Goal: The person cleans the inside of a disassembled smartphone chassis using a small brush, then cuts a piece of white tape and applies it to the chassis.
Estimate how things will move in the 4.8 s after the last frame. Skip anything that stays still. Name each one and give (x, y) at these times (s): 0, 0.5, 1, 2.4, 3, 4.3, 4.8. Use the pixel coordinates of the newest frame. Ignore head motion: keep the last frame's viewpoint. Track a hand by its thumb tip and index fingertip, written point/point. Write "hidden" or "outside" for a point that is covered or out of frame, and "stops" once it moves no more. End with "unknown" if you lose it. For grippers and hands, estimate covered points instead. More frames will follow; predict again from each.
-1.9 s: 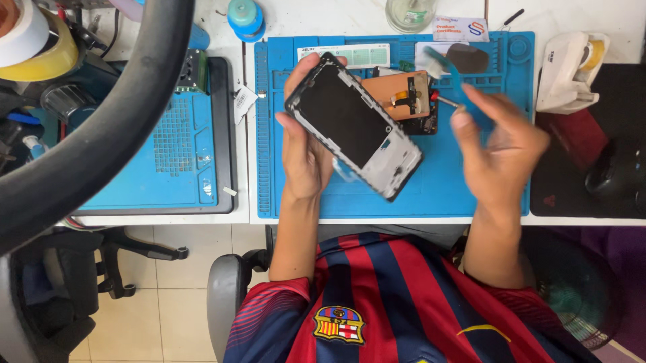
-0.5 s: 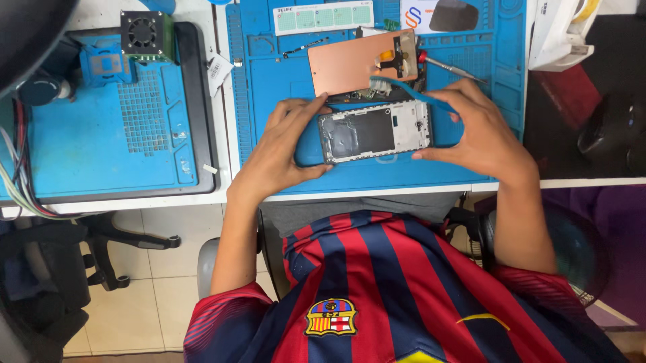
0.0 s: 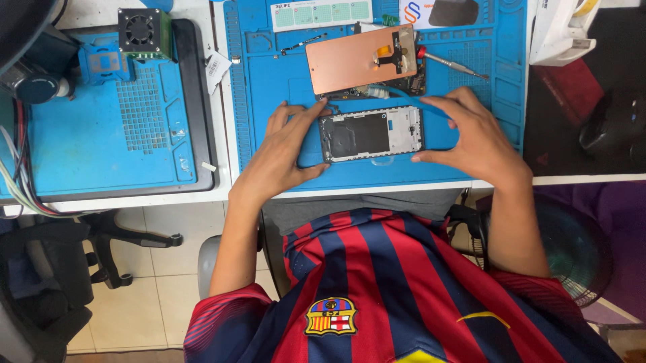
smartphone chassis: (371, 133) (373, 137) (373, 137) (373, 137) (370, 100) (320, 95) (330, 99)
blue toothbrush: (418, 103) (446, 110) (448, 109) (469, 68) (469, 68) outside hidden
left hand: (325, 171)/(324, 99) (324, 115)/(338, 102) (325, 107)/(321, 100) (328, 163)/(320, 102) (356, 114)/(335, 53) (311, 67)/(340, 48) (319, 67)/(346, 50)
right hand: (416, 164)/(423, 101) (457, 117)/(458, 104) (461, 118)/(462, 105) (417, 129)/(433, 97) (415, 128)/(409, 116) outside unknown

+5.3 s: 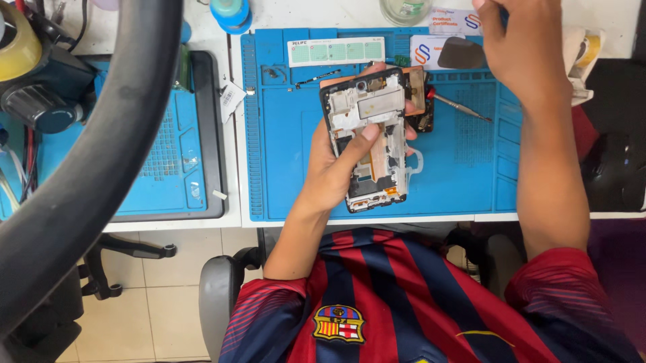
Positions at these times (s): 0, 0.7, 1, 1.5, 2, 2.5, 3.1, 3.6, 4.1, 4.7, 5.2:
smartphone chassis: (367, 139) (375, 140) (373, 142) (379, 146) (382, 148) (384, 152) (385, 153) (382, 151) (383, 150) (378, 144) (376, 144)
blue toothbrush: hidden (452, 121) (447, 117) (444, 122) (455, 124) (489, 114) (488, 118) (479, 115) (477, 117) (450, 126) (447, 125)
left hand: (376, 126)/(379, 69) (387, 130)/(372, 64) (383, 128)/(367, 63) (391, 132)/(375, 65) (394, 134)/(376, 61) (396, 144)/(379, 65) (395, 147)/(377, 68) (392, 144)/(373, 64) (393, 140)/(368, 66) (389, 136)/(362, 61) (386, 136)/(359, 60)

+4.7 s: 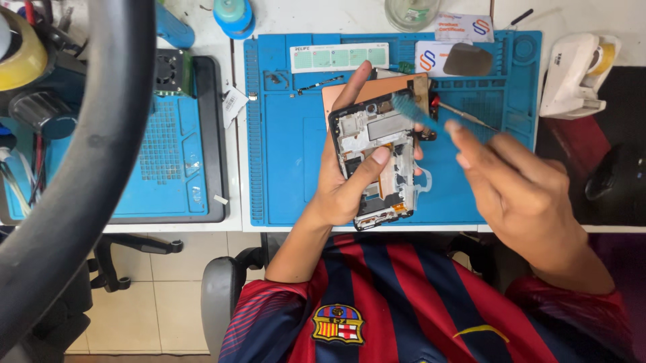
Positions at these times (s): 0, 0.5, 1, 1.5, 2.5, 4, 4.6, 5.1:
smartphone chassis: (378, 158) (376, 157) (374, 157) (368, 153) (376, 153) (311, 125) (277, 118) (290, 115)
blue toothbrush: (452, 141) (449, 140) (483, 127) (414, 149) (436, 139) (457, 154) (452, 113) (472, 29)
left hand: (389, 150)/(364, 72) (385, 150)/(361, 70) (384, 150)/(359, 66) (380, 139)/(354, 68) (385, 141)/(360, 67) (267, 120)/(291, 70) (216, 136)/(243, 73) (217, 135)/(276, 69)
right hand: (470, 158)/(461, 126) (474, 156)/(462, 127) (491, 147)/(489, 127) (425, 159)/(424, 127) (440, 163)/(443, 132) (450, 167)/(461, 143) (455, 131)/(458, 107) (480, 43)/(475, 16)

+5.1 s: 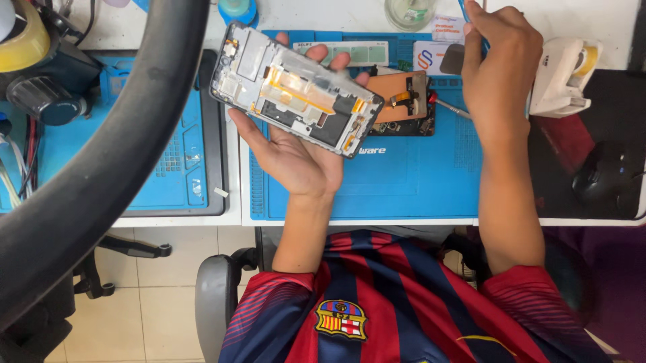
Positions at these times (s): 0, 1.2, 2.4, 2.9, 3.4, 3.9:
blue toothbrush: (467, 14) (415, 160) (420, 152) (410, 166) (414, 153) (406, 162)
left hand: (225, 112)/(283, 47) (215, 119)/(270, 45) (219, 119)/(277, 49) (220, 119)/(276, 45) (222, 120)/(278, 46) (224, 120)/(281, 46)
right hand: (476, 28)/(470, 1) (424, 157)/(421, 142) (433, 150)/(434, 133) (421, 165)/(418, 150) (419, 168)/(416, 151) (415, 167)/(414, 152)

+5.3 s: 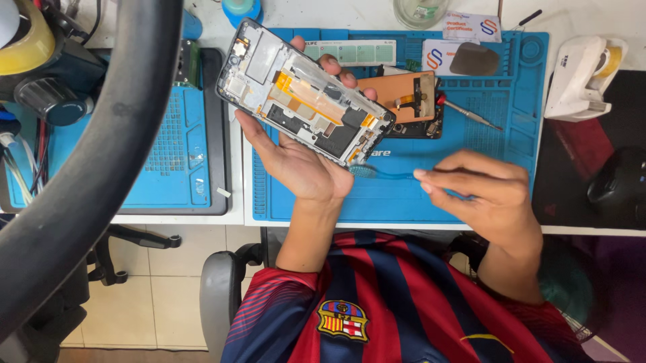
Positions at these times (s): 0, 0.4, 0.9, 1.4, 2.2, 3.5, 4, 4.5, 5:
smartphone chassis: (305, 96) (304, 97) (304, 97) (297, 98) (299, 96) (337, 140) (330, 140) (306, 132) (301, 135)
blue toothbrush: (414, 176) (422, 167) (421, 167) (430, 166) (415, 176) (520, 235) (470, 225) (453, 186) (470, 165)
left hand: (230, 115)/(297, 50) (229, 117)/(296, 50) (229, 121)/(294, 52) (224, 128)/(286, 53) (230, 136)/(299, 60) (241, 170)/(348, 106) (239, 184)/(340, 99) (237, 189)/(305, 89) (235, 196)/(296, 90)
right hand: (430, 177)/(429, 162) (429, 175)/(429, 161) (425, 176)/(424, 162) (431, 178)/(431, 164) (431, 178)/(428, 162) (532, 228)/(524, 206) (487, 216)/(486, 198) (465, 183)/(467, 166) (473, 177)/(479, 158)

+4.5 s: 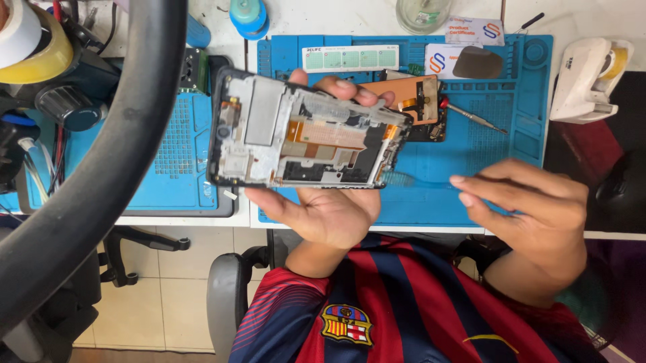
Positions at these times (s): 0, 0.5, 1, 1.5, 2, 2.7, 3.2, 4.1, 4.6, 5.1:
smartphone chassis: (308, 134) (304, 137) (324, 121) (378, 102) (386, 143) (391, 137) (388, 157) (378, 168) stops
blue toothbrush: (454, 188) (471, 167) (531, 142) (506, 157) (481, 214) (459, 223) (447, 202) (427, 174) (444, 167) (449, 160)
left hand: (240, 189)/(306, 92) (239, 196)/(298, 94) (245, 151)/(321, 84) (291, 117)/(339, 67) (294, 190)/(316, 83) (376, 173)/(319, 95) (352, 155)/(334, 130) (418, 240)/(413, 244) (549, 346)/(569, 353) (343, 206)/(323, 160)
right hand: (467, 185)/(468, 167) (474, 179)/(480, 160) (513, 157)/(527, 140) (444, 162)/(450, 155) (439, 187)/(470, 166) (431, 188)/(476, 155) (426, 203)/(450, 155) (421, 206)/(424, 155) (429, 204)/(439, 158) (446, 163)/(450, 152)

